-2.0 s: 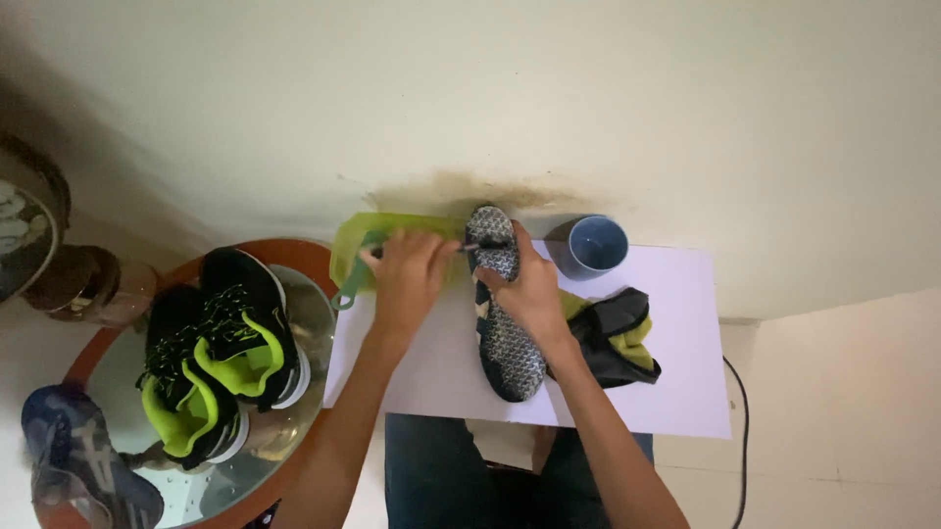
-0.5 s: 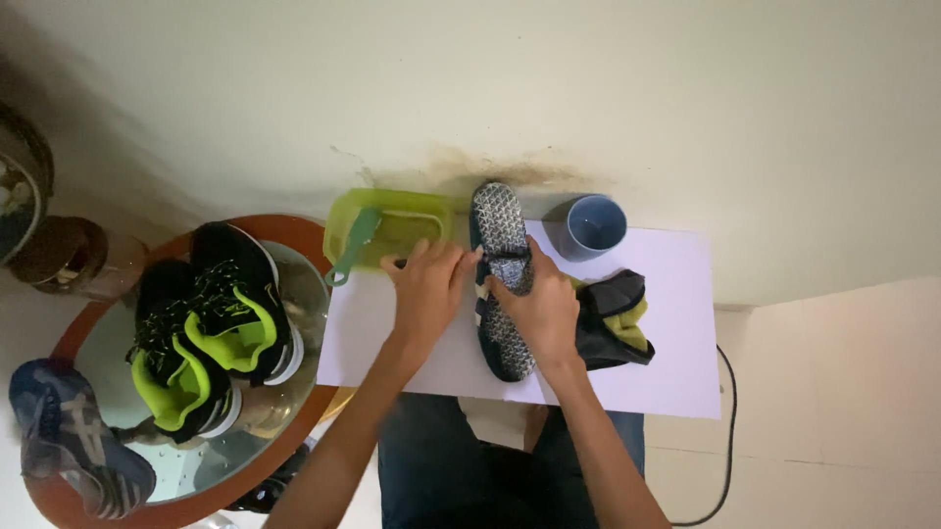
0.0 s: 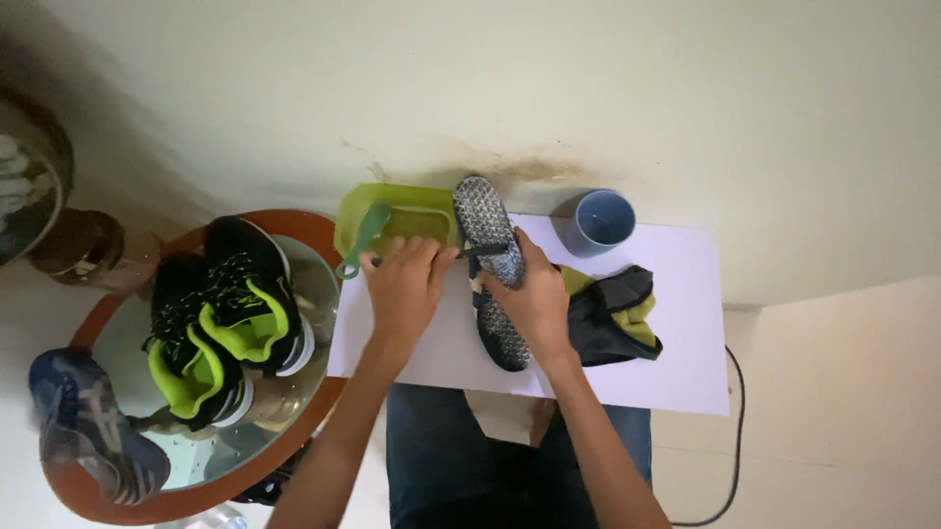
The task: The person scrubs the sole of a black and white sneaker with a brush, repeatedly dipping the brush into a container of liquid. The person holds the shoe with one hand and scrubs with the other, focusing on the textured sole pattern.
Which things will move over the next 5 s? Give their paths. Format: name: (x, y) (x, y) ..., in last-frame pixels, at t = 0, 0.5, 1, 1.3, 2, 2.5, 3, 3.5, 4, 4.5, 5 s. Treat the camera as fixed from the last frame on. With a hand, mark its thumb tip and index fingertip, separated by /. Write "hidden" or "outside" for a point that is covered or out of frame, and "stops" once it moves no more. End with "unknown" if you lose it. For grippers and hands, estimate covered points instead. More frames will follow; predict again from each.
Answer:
dark sneaker with black and white patterned sole: (491, 273) (503, 273) (511, 276) (510, 275) (512, 278) (511, 279) (510, 278) (511, 277) stops
black toothbrush: (459, 254) (411, 242) (408, 242) (404, 239) (489, 310) (482, 359) (476, 391) (476, 392) (467, 379) (462, 357) (466, 362)
left hand: (455, 250)/(436, 270) (395, 265)/(398, 256) (404, 253)/(399, 254) (398, 254)/(397, 250) (483, 327)/(497, 324) (482, 387)/(491, 386) (474, 418)/(488, 416) (473, 414)/(487, 422) (463, 386)/(464, 397) (467, 347)/(442, 355) (477, 358)/(447, 363)
right hand: (479, 272)/(519, 226) (540, 285)/(527, 281) (548, 302)/(540, 299) (543, 304)/(539, 299) (545, 301)/(538, 302) (542, 306)/(537, 314) (541, 302)/(536, 314) (544, 301)/(537, 302) (544, 304)/(537, 305) (544, 300)/(540, 299) (543, 299)/(542, 298)

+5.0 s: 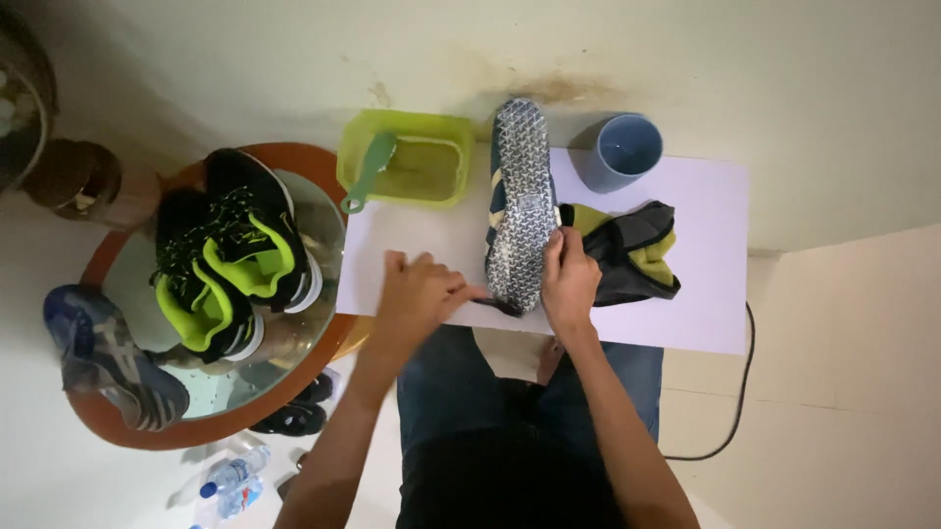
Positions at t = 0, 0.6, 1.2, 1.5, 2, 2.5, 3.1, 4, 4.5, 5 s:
black toothbrush: (473, 298) (464, 302) (460, 307) (468, 309) (480, 308) (487, 319) (471, 303) (466, 263) (503, 274) (495, 218)
left hand: (485, 293)/(454, 299) (470, 297)/(438, 304) (465, 304)/(440, 310) (472, 305)/(449, 308) (484, 305)/(464, 307) (493, 314)/(469, 316) (474, 297)/(449, 308) (459, 224)/(446, 257) (517, 241)/(493, 259) (503, 178)/(489, 182)

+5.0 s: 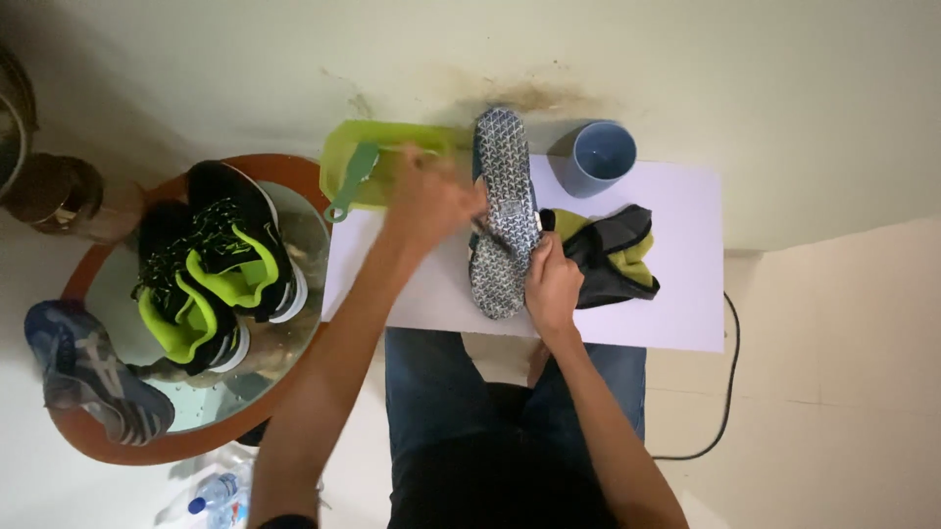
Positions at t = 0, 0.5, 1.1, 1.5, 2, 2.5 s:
black toothbrush: (478, 225) (497, 240) (493, 199) (489, 210) (483, 275) (461, 225)
left hand: (485, 185)/(471, 190) (509, 214)/(489, 220) (494, 155)/(476, 177) (489, 176)/(469, 192) (441, 154)/(430, 179) (449, 197)/(438, 213)

